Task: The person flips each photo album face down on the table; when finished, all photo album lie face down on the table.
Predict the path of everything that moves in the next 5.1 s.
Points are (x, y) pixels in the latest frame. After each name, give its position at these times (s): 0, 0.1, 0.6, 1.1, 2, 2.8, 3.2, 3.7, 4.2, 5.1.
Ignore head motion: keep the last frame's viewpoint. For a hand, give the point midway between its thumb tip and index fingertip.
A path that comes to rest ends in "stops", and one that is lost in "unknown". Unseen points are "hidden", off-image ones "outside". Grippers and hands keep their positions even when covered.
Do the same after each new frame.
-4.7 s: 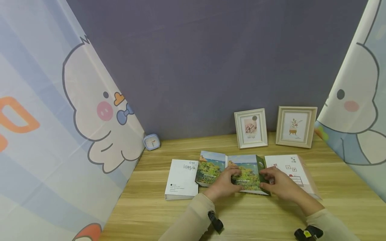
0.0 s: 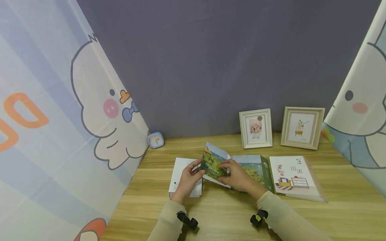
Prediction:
left hand: (203, 168) (203, 168) (203, 167) (204, 168) (204, 166) (210, 169) (212, 170) (213, 173) (213, 176) (213, 180)
right hand: (218, 176) (217, 176) (216, 175) (215, 174) (215, 169) (219, 163) (222, 162) (226, 163) (230, 168) (227, 176)

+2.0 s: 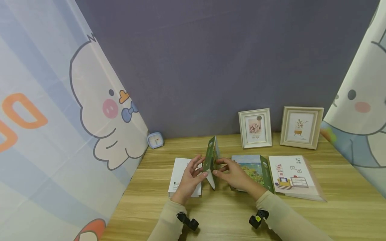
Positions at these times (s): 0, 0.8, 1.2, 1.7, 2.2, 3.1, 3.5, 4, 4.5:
left hand: (204, 166) (209, 169) (211, 170) (213, 172) (213, 176) (212, 180) stops
right hand: (214, 169) (219, 163) (222, 162) (226, 163) (230, 168) (227, 176) (225, 178) stops

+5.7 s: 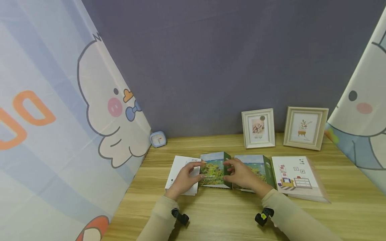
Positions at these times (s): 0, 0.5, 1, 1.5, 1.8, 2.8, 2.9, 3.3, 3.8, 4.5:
left hand: (202, 172) (185, 170) (170, 173) (166, 177) (166, 178) (167, 182) (167, 182) (166, 182) (165, 179) (163, 174)
right hand: (223, 173) (215, 171) (204, 174) (197, 179) (192, 181) (186, 191) (186, 191) (185, 191) (184, 189) (182, 185)

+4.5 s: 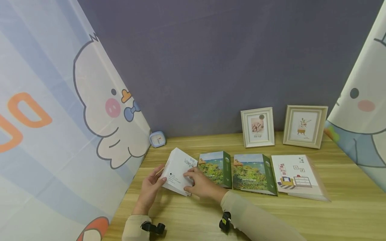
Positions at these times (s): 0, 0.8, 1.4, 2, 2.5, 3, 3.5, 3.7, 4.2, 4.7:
small white photo album: (179, 171) (178, 170) (177, 169) (180, 167) (184, 167) (186, 167) (185, 169) (184, 171) (182, 172) (180, 172)
left hand: (162, 175) (165, 175) (169, 176) (176, 177) (179, 178) (179, 181) (179, 183) (179, 185) (178, 187) (176, 188)
right hand: (181, 186) (181, 182) (180, 177) (183, 169) (186, 171) (190, 173) (191, 176) (192, 179) (190, 182) (188, 182)

